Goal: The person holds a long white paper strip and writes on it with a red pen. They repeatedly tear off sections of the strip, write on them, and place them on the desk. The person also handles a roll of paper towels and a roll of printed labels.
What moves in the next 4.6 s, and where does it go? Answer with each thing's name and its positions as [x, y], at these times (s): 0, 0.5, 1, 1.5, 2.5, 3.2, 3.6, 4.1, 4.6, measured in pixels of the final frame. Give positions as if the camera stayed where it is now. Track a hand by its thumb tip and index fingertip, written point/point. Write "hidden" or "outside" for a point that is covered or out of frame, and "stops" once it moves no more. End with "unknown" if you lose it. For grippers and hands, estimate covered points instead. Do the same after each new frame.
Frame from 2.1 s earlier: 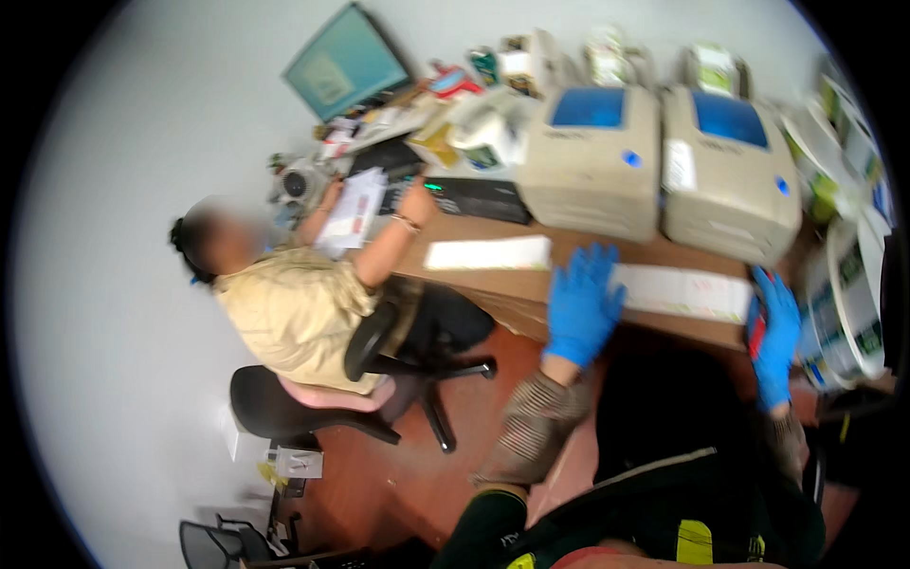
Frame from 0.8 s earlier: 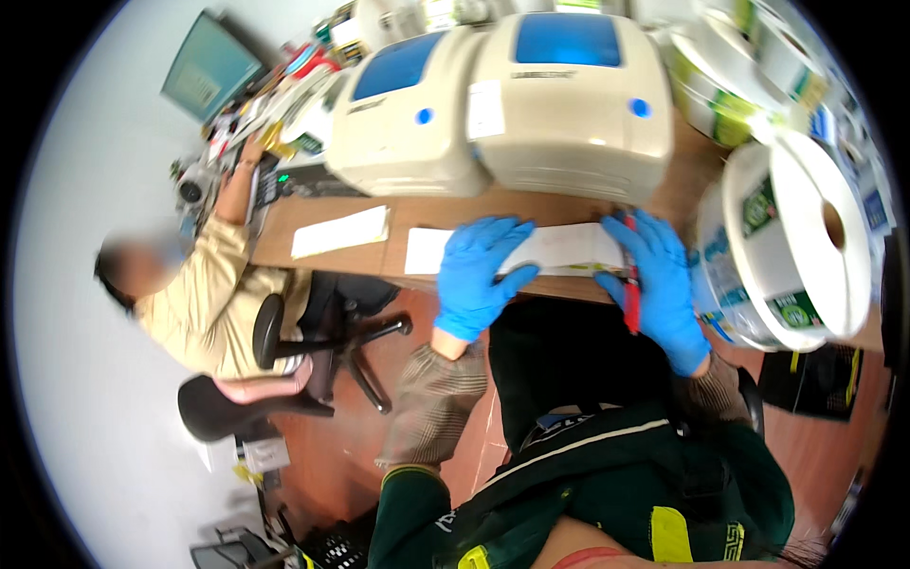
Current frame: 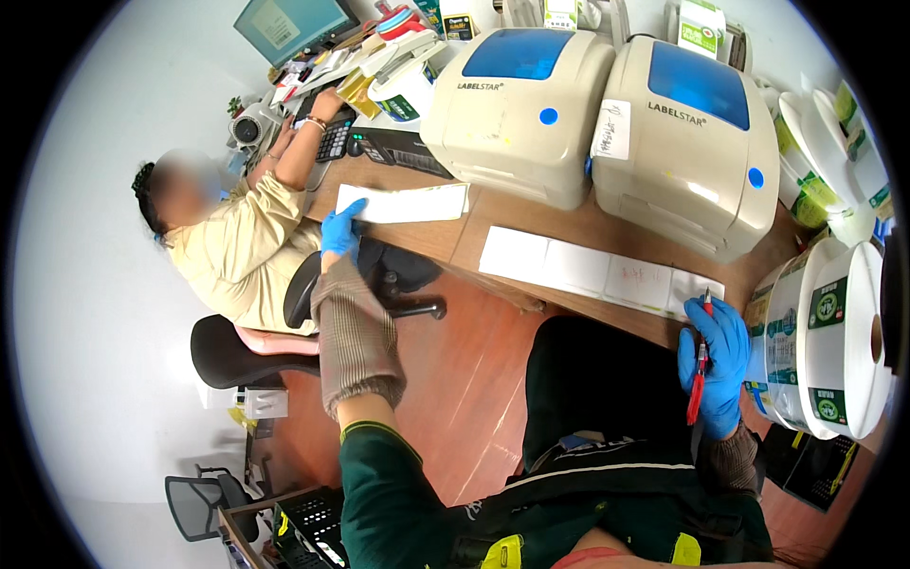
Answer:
red pen: [700, 363] [679, 388] [734, 355] [721, 362] [709, 347] [702, 339] [713, 343] [634, 321] [645, 322]
folded white label strip: [404, 203] [463, 318] [596, 304] [608, 278] [609, 293] [614, 287] [623, 282] [641, 275] [631, 280]
left hand: [363, 202]/[358, 201] [379, 323]/[347, 265] [502, 284]/[487, 242] [515, 259]/[506, 246] [612, 320]/[616, 266] [595, 276]/[590, 229] [588, 266]/[578, 223] [580, 261]/[573, 223] [573, 260]/[573, 226]
right hand: [690, 334]/[695, 306] [627, 379]/[660, 313] [690, 330]/[693, 308] [707, 309]/[718, 285] [693, 318]/[707, 283] [690, 305]/[696, 277] [694, 302]/[697, 282] [602, 288]/[599, 267] [611, 285]/[609, 266]

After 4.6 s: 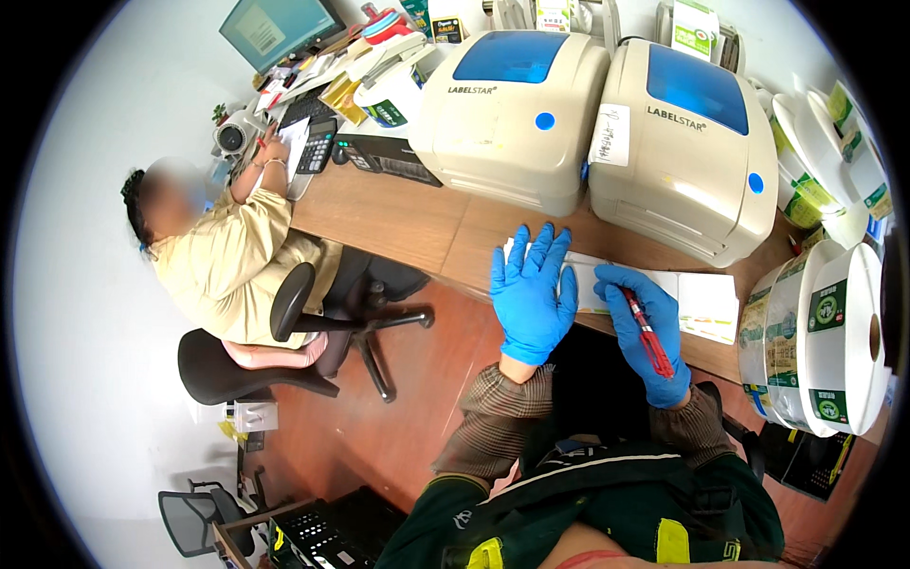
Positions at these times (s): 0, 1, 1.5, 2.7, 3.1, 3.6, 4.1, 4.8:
red pen: [644, 330] [659, 334] [662, 334] [659, 332] [654, 333] [651, 328] [651, 333] [521, 409]
long printed label strip: hidden [482, 216] [462, 244] [473, 276] [451, 302] [455, 333] [454, 359] [472, 395]
left hand: [568, 268]/[567, 234] [440, 224]/[463, 212] [427, 268]/[450, 262] [414, 309]/[421, 309] [376, 381]/[388, 377] [343, 423]/[349, 405] [320, 457]/[327, 420] [306, 442]/[320, 426]
right hand: [608, 293]/[605, 274] [618, 293]/[609, 277] [624, 291]/[613, 274] [616, 289]/[607, 275] [612, 293]/[604, 278] [613, 290]/[606, 276] [617, 289]/[604, 275] [520, 394]/[500, 360]

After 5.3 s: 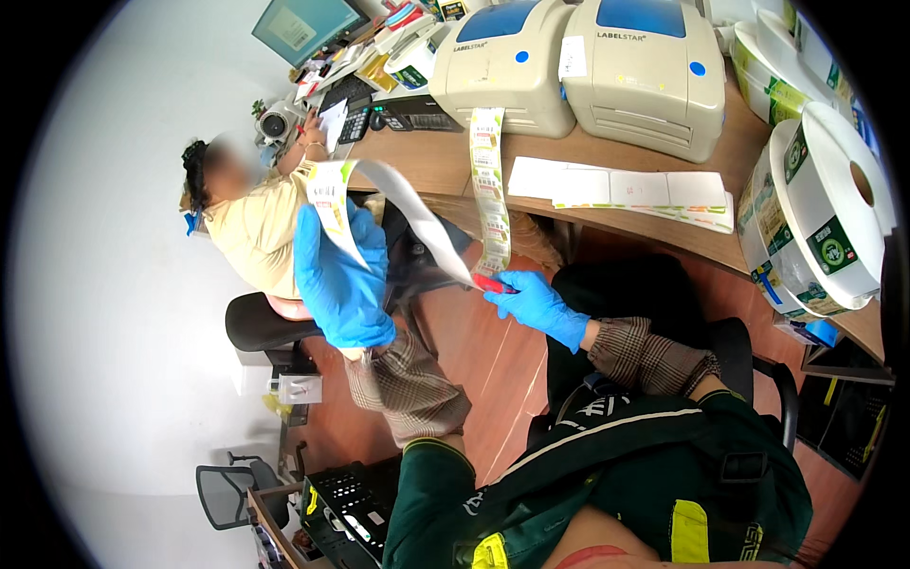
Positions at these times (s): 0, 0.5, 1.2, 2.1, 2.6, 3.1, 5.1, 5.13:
red pen: [493, 284] [522, 302] [534, 301] [551, 301] [523, 349] [499, 124] [475, 223] [472, 222]
long printed label strip: [481, 277] [488, 281] [518, 290] [514, 295] [497, 269] [459, 278] [524, 302] [520, 304]
left hand: [299, 220]/[323, 194] [405, 253]/[433, 217] [436, 312]/[434, 295] [370, 372]/[406, 350] [474, 287]/[475, 256] [432, 311]/[420, 287] [463, 287]/[428, 249] [467, 282]/[439, 245]
right hand: [491, 295]/[487, 288] [507, 318]/[504, 314] [515, 319]/[504, 292] [544, 305]/[513, 285] [529, 337]/[495, 314] [491, 136]/[509, 146] [472, 268]/[477, 270] [468, 270]/[472, 273]

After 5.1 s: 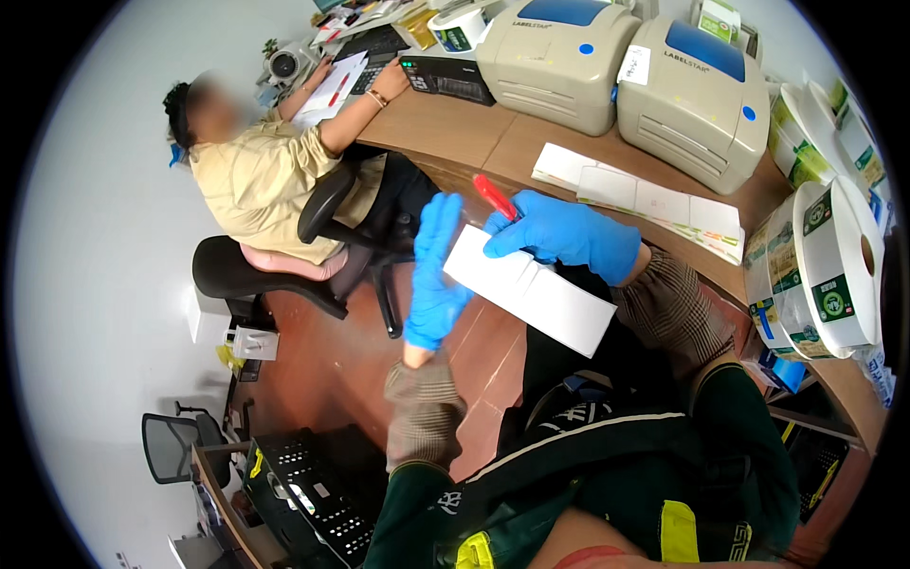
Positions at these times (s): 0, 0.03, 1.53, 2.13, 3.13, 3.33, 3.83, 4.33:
red pen: [498, 199] [495, 198] [755, 209] [618, 231] [581, 344] [528, 210] [505, 160] [485, 144]
long printed label strip: [529, 290] [526, 292] [686, 176] [565, 146] [484, 306] [396, 241] [433, 219] [466, 227]
left hand: [464, 265]/[433, 218] [471, 260]/[447, 216] [585, 208]/[590, 136] [507, 211]/[530, 212] [405, 241]/[395, 223] [385, 256]/[388, 223] [372, 292]/[362, 238] [430, 221]/[441, 202]
right hand: [487, 246]/[488, 249] [483, 246]/[482, 251] [717, 188]/[704, 208] [586, 240]/[590, 213] [575, 360]/[575, 337] [509, 236]/[506, 196] [457, 203]/[439, 166] [456, 184]/[453, 138]

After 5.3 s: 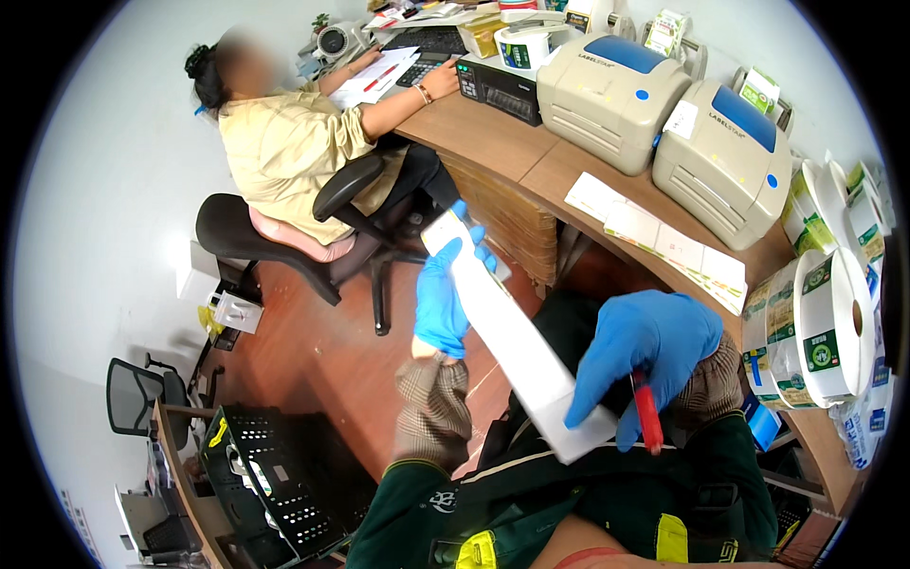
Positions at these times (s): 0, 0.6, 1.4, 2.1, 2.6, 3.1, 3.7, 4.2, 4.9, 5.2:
red pen: [646, 408] [570, 292] [555, 202] [555, 412] [618, 208] [585, 236] [671, 215] [551, 360] [687, 247] [694, 222]
long printed label strip: [512, 339] [523, 286] [516, 269] [487, 270] [543, 269] [533, 282] [591, 258] [532, 266] [593, 253] [599, 239]
left hand: [460, 242]/[464, 209] [398, 218]/[457, 222] [495, 214]/[513, 204] [456, 217]/[469, 192] [533, 256]/[565, 270] [545, 279]/[561, 278] [564, 330]/[586, 315] [517, 271]/[554, 264] [536, 310]/[554, 316] [538, 295]/[554, 300]
right hand: [611, 422]/[579, 407] [531, 327]/[526, 307] [558, 209]/[548, 196] [561, 404]/[564, 392] [570, 225]/[564, 198] [560, 262]/[555, 241] [655, 205]/[655, 186] [552, 327]/[540, 300] [633, 244]/[629, 248] [658, 209]/[647, 211]

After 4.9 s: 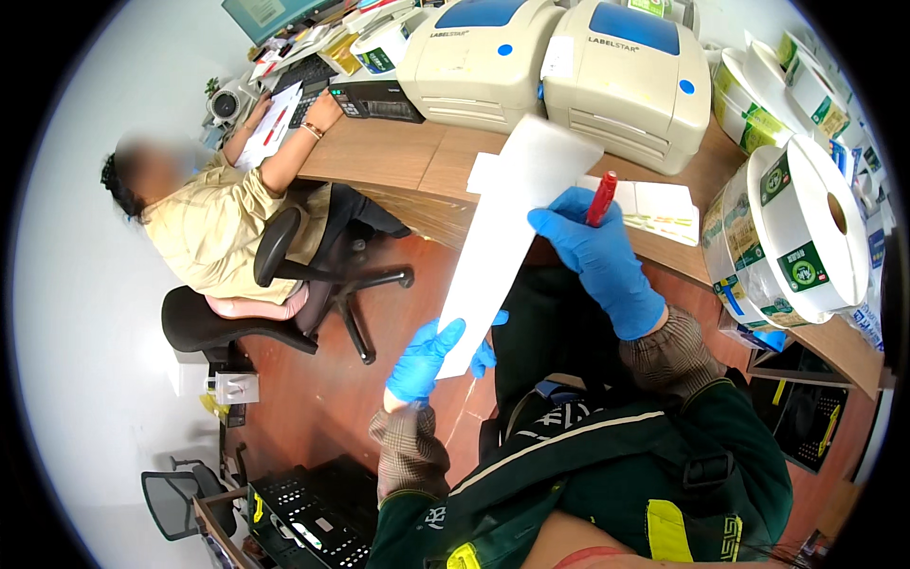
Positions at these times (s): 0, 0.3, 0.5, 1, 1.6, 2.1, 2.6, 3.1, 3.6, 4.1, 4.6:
red pen: [601, 199] [602, 168] [597, 152] [438, 139] [443, 134] [444, 134] [445, 133] [449, 131] [446, 130] [453, 124] [454, 124]
long printed label strip: [500, 242] [503, 225] [448, 171] [423, 181] stops
left hand: [461, 320]/[491, 314] [461, 303]/[486, 297] [419, 225]/[442, 233] [408, 188]/[417, 207] [412, 188]/[415, 220] [412, 185]/[413, 217] [412, 185]/[413, 216] [408, 187]/[408, 218] [409, 189]/[409, 217] [404, 193]/[403, 222] [401, 196]/[407, 220]
right hand: [536, 219]/[535, 224] [553, 170]/[544, 176] [575, 119]/[548, 144] [407, 145]/[402, 153] [418, 168]/[424, 169] [419, 170]/[426, 172] [423, 167]/[429, 168] [423, 163]/[429, 164] [421, 164]/[433, 165] [420, 159]/[431, 160] [425, 153]/[437, 156]

